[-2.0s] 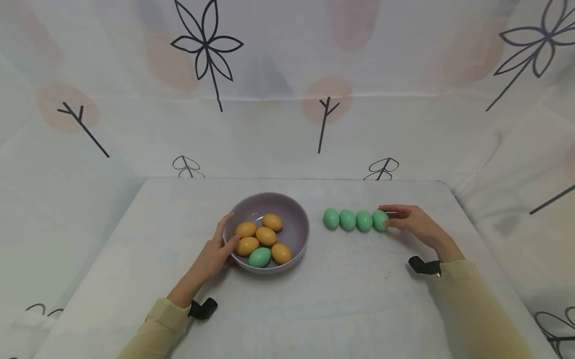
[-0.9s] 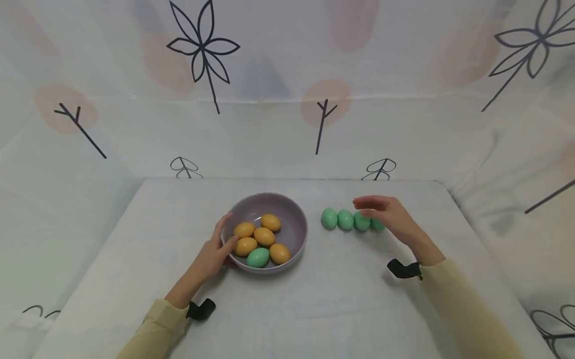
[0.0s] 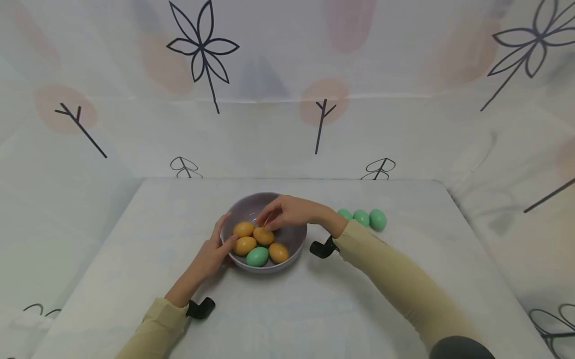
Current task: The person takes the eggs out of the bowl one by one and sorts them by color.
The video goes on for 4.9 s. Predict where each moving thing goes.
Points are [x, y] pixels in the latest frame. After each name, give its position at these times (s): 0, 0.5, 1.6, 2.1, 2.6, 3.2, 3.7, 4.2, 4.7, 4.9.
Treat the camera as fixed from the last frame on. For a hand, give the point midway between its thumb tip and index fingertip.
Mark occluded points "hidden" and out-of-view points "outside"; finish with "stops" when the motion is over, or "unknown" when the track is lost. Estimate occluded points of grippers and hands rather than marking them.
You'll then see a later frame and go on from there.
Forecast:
green egg: [257, 256] [257, 256] [260, 257] [256, 248] [266, 234] [300, 221] [343, 216] [387, 204] [398, 216] [396, 218]
right hand: [269, 228] [264, 248] [265, 260] [261, 249] [274, 232] [307, 220] [351, 214] [397, 203] [409, 212] [406, 214]

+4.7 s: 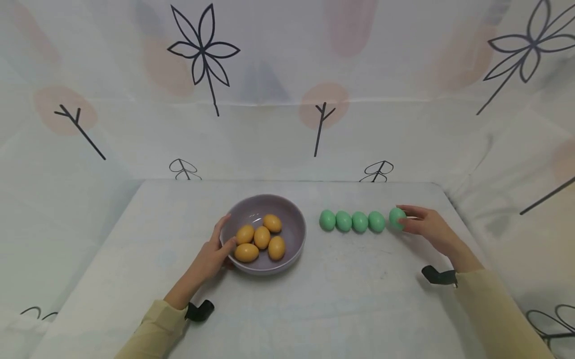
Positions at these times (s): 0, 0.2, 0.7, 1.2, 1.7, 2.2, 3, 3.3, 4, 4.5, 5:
right hand: [408, 215] [405, 217] [402, 218] [401, 220] [403, 219] [401, 207] [302, 201] [260, 201] [248, 230] [250, 242] [250, 239]

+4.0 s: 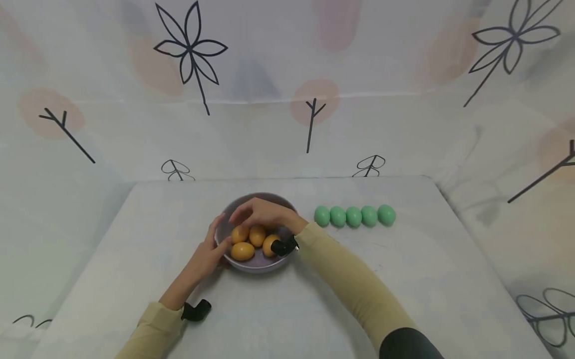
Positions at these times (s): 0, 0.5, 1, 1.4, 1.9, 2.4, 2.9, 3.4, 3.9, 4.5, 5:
orange egg: [240, 233] [240, 240] [241, 237] [237, 230] [242, 217] [262, 210] [294, 211] [320, 227] [329, 241] [329, 247] [329, 247]
right hand: [243, 229] [245, 240] [245, 238] [243, 230] [246, 215] [266, 208] [299, 212] [325, 226] [336, 240] [335, 247] [335, 248]

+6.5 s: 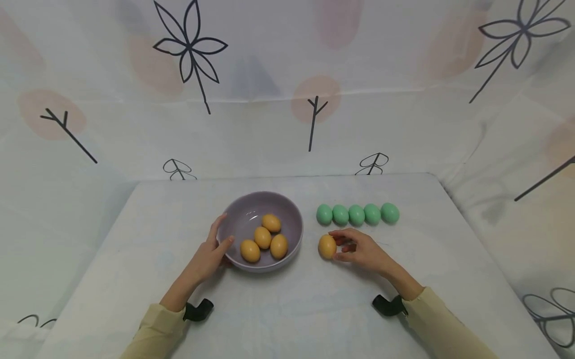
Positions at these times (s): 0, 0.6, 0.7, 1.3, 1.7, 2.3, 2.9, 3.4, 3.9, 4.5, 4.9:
orange egg: [271, 222] [271, 222] [271, 222] [271, 222] [271, 222] [268, 226] [267, 226] [271, 221] [278, 218] [298, 217] [320, 218]
right hand: [339, 247] [332, 225] [327, 222] [274, 210] [264, 214] [270, 228] [270, 227] [274, 222] [282, 217] [303, 215] [325, 217]

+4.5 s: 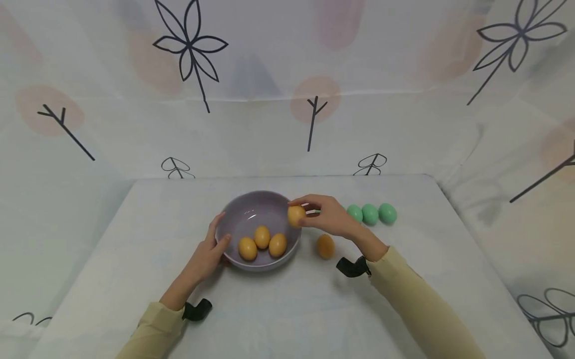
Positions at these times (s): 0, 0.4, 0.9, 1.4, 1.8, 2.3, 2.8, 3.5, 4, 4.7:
orange egg: [296, 216] [318, 218] [345, 225] [346, 242] stops
right hand: [301, 215] [323, 217] [350, 224] [353, 239] [351, 243] [349, 244] [349, 243] stops

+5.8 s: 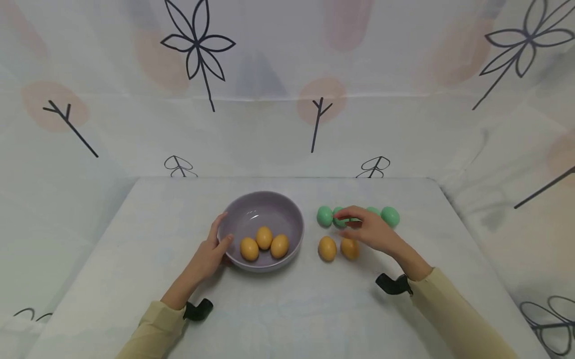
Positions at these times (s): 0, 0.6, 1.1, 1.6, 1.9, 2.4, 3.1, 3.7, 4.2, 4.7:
orange egg: [263, 237] [263, 237] [263, 237] [263, 238] [263, 239] [260, 234] [268, 223] [309, 223] [353, 223] [373, 237]
right hand: [345, 227] [288, 217] [257, 222] [265, 240] [266, 241] [263, 234] [273, 224] [316, 223] [356, 222] [379, 233]

